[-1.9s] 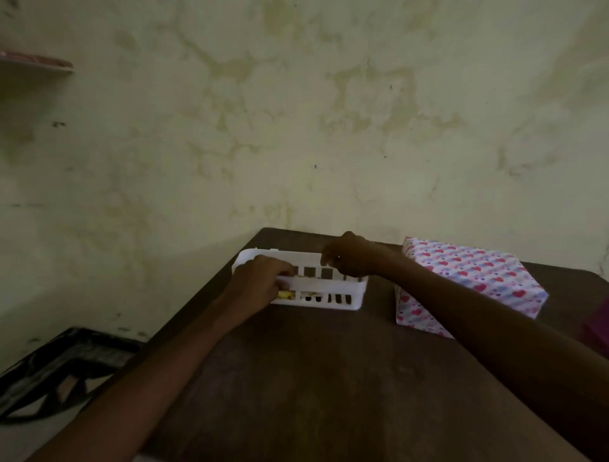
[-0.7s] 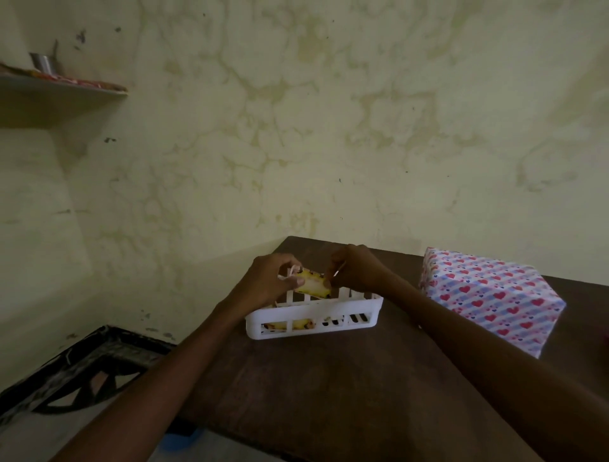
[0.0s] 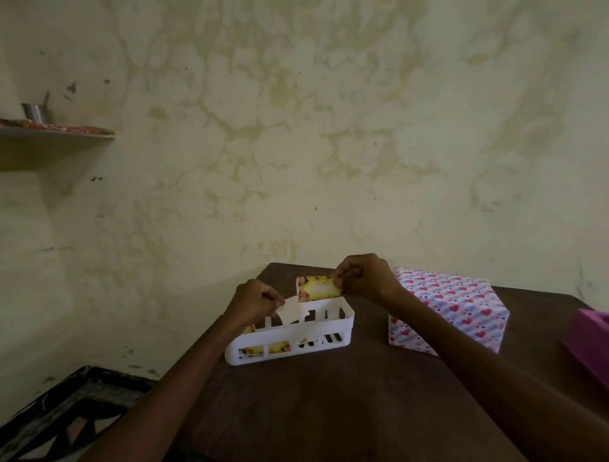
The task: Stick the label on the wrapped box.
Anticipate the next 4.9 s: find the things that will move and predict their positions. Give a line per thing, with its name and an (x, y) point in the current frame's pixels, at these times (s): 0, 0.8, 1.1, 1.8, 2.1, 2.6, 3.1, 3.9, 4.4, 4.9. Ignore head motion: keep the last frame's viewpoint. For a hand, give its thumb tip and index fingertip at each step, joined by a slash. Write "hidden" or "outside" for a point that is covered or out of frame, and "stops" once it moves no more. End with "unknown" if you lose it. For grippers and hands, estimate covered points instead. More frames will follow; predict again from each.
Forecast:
yellow gift label: (319, 288) (431, 268) (443, 276) (438, 284) (434, 286) (440, 286) (445, 286) (438, 285) (445, 287) (431, 284)
left hand: (280, 304)/(282, 302) (412, 263)/(405, 260) (425, 274)/(425, 269) (426, 277)/(420, 274) (439, 290)/(427, 278) (433, 293)/(425, 275) (441, 297)/(420, 283) (438, 310)/(431, 277) (437, 309)/(432, 276) (436, 310)/(416, 279)
right hand: (342, 284)/(338, 281) (454, 266)/(462, 258) (468, 278)/(465, 274) (455, 281)/(456, 280) (452, 289)/(439, 284) (442, 296)/(446, 283) (448, 302)/(462, 297) (438, 317)/(442, 275) (446, 314)/(450, 289) (440, 322)/(439, 275)

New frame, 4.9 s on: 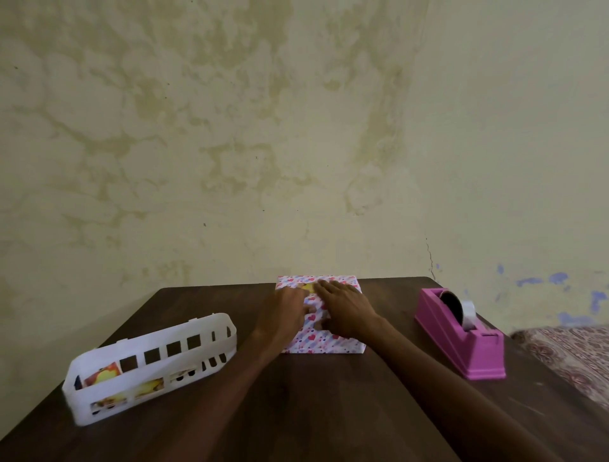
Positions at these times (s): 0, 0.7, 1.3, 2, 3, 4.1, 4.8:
yellow gift label: (307, 288) (316, 287) (316, 271) (304, 254) stops
heart-patterned wrapped box: (318, 316) (318, 316) (316, 295) (306, 264) stops
white plastic basket: (150, 368) (150, 368) (150, 368) (150, 368) (150, 368) (150, 368) (165, 369)
pink tape dispenser: (461, 331) (461, 331) (461, 331) (461, 331) (449, 342) (490, 357) (490, 357)
left hand: (313, 312)/(297, 285) (316, 308)/(305, 279) (302, 304)/(284, 266) (294, 276)/(277, 249) (404, 365)/(378, 325) (334, 320)/(334, 318) (164, 343)/(132, 339)
right hand: (316, 322)/(314, 279) (314, 323)/(326, 286) (328, 303)/(346, 266) (319, 268)/(332, 253) (450, 318)/(473, 310) (396, 278)/(399, 280) (206, 332)/(198, 338)

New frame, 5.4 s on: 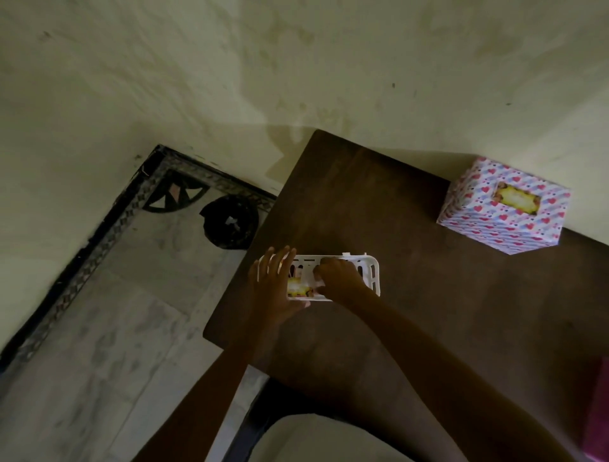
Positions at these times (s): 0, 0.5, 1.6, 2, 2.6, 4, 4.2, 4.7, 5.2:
white plastic basket: (319, 277) (322, 272) (323, 272) (337, 245) (361, 198) (376, 160) stops
white backing paper: (310, 274) (311, 272) (311, 268) (350, 245) (408, 210) (416, 188) (397, 205) (340, 216) (221, 195)
left hand: (314, 304)/(293, 253) (315, 298)/(299, 245) (315, 296)/(301, 243) (326, 270)/(317, 217) (340, 211)/(308, 156) (336, 155)/(334, 148) (361, 185)/(363, 181) (332, 213)/(330, 211) (198, 185)/(199, 185)
right hand: (315, 283)/(316, 273) (311, 274)/(317, 265) (310, 275)/(311, 265) (362, 241)/(364, 242) (415, 218)/(423, 212) (427, 188)/(431, 184) (410, 201)/(421, 196) (351, 224)/(355, 217) (232, 199)/(225, 195)

